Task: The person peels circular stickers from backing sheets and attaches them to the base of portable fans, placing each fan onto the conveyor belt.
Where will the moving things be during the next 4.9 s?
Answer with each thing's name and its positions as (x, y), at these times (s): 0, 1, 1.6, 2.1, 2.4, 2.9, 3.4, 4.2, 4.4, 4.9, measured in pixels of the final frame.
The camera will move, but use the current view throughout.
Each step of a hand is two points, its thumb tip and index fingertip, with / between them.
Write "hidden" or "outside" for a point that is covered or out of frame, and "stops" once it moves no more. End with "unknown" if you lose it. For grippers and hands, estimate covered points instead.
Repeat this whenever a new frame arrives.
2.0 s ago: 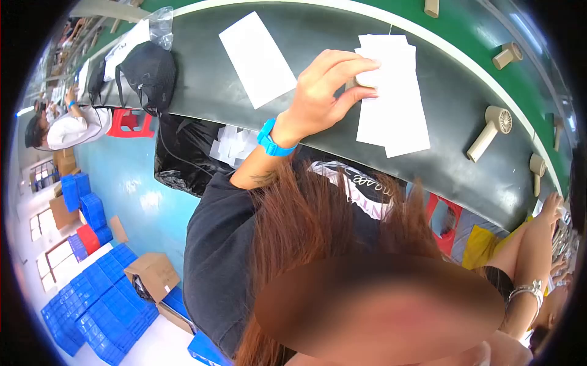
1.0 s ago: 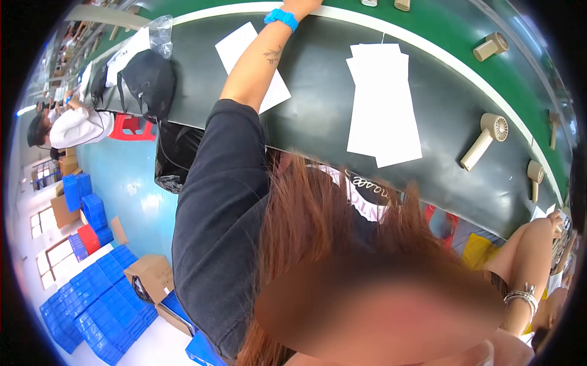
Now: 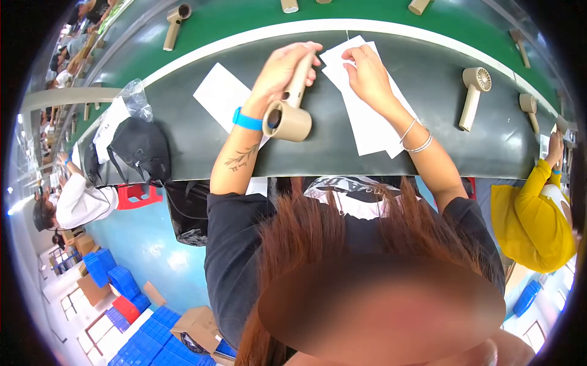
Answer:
beige portable fan: (293, 101) (308, 104) (358, 83) (374, 92) (377, 89) (379, 88) (379, 87) (382, 90) (379, 90) (345, 75)
left hand: (306, 44)/(320, 48) (333, 58)/(338, 58) (368, 104)/(366, 77) (379, 124)/(375, 86) (379, 121)/(379, 88) (379, 119)/(378, 87) (378, 118)/(379, 88) (384, 122)/(384, 94) (383, 123)/(384, 96) (363, 105)/(356, 91)
right hand: (349, 64)/(348, 56) (353, 65)/(353, 60) (412, 98)/(414, 90) (399, 113)/(417, 91) (399, 111)/(417, 92) (397, 110)/(416, 93) (397, 110)/(416, 93) (401, 112)/(421, 88) (401, 112)/(420, 88) (358, 93)/(340, 69)

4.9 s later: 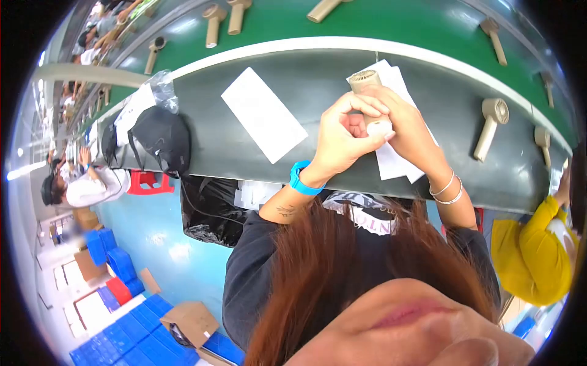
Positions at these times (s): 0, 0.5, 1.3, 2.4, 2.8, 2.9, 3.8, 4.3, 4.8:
beige portable fan: (371, 99) (418, 8) (246, 7) stops
beige portable fan: (237, 15) (237, 15) outside (334, 71) (348, 64) (353, 61) (362, 62) (363, 65) (362, 91)
beige portable fan: (326, 8) (326, 8) outside (475, 115) stops
left hand: (384, 128)/(379, 115) (264, 16)/(259, 9) (314, 11)/(303, 18) (360, 108)/(362, 98) (371, 95)/(371, 85) (376, 90)/(375, 81) (381, 101)/(380, 89) (385, 107)/(382, 87) (375, 108)/(369, 88)
right hand: (380, 116)/(367, 91) (419, 23)/(408, 8) (422, 51)/(420, 43) (409, 168)/(412, 147) (412, 106)/(412, 98) (403, 88)/(402, 81) (407, 78)/(408, 71) (373, 115)/(377, 109) (438, 134)/(445, 125)

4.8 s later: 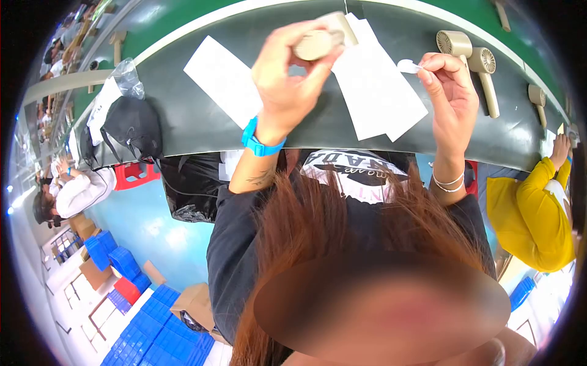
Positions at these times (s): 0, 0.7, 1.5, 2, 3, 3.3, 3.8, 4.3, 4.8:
beige portable fan: (327, 38) (369, 64) (370, 64) (375, 65) (374, 64) (360, 39) outside hidden hidden
beige portable fan: hidden hidden hidden hidden hidden outside outside outside (295, 29)
left hand: (337, 49)/(325, 26) (383, 103)/(388, 65) (382, 103)/(388, 66) (386, 100)/(391, 71) (378, 91)/(382, 72) (385, 80)/(373, 59) outside outside (299, 11)/outside
right hand: (418, 74)/(425, 63) (407, 93)/(423, 75) (405, 94)/(422, 77) (405, 97)/(423, 79) (394, 92)/(389, 52) (362, 70)/(353, 38) outside (384, 14)/(377, 6) (344, 34)/(353, 27)

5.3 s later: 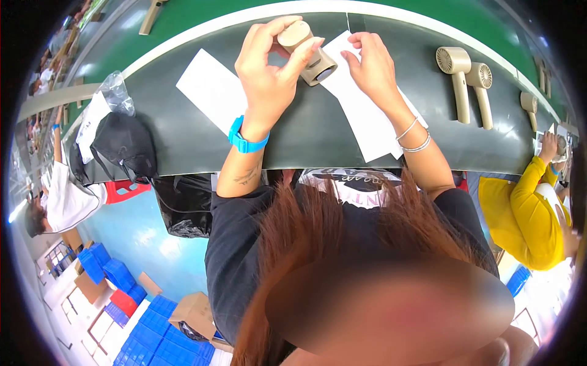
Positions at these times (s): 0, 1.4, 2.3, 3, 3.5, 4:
beige portable fan: (309, 55) (382, 112) (383, 111) (395, 112) (391, 111) (363, 76)
left hand: (320, 43)/(299, 21) (375, 129)/(373, 94) (374, 129)/(373, 94) (378, 129)/(375, 101) (373, 126)/(375, 107) (370, 110)/(364, 90)
right hand: (347, 52)/(351, 45) (399, 120)/(418, 94) (394, 119)/(415, 99) (393, 122)/(416, 102) (397, 120)/(417, 99) (361, 96)/(340, 71)

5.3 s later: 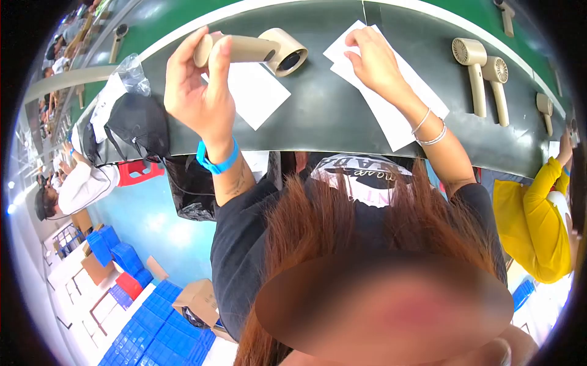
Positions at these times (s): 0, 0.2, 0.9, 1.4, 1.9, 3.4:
beige portable fan: (259, 50) (258, 63) (276, 61) (367, 65) (371, 68) (364, 69)
left hand: (219, 40)/(201, 28) (216, 60)/(195, 50) (240, 66)/(207, 53) (379, 92)/(369, 56) (383, 105)/(382, 67) (380, 103)/(380, 69)
right hand: (349, 51)/(351, 42) (349, 58)/(349, 48) (354, 48)/(354, 45) (428, 78)/(435, 65) (417, 93)/(438, 63) (408, 93)/(434, 68)

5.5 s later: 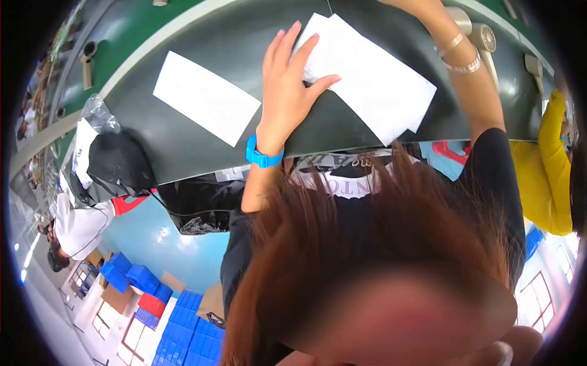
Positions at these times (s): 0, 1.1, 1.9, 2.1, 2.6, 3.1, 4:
beige portable fan: hidden outside outside outside (289, 84) (280, 102) (310, 75)
white backing sheet: (205, 97) (219, 96) (202, 199) (231, 195) hidden hidden hidden
white backing sheet: (353, 78) (199, 93) (202, 200) (231, 195) hidden hidden hidden
stack of white sticker sheets: (390, 81) (390, 81) (390, 81) (390, 81) (357, 75) (343, 69) (355, 81)
left hand: (342, 73)/(336, 45) (198, 97)/(176, 87) (202, 204)/(173, 208) (189, 188)/(152, 193) (300, 55)/(292, 35) (292, 73)/(290, 52) (315, 40)/(329, 36)
right hand: outside outside outside outside (395, 88)/(404, 48) (379, 55)/(359, 36) (368, 53)/(368, 42)

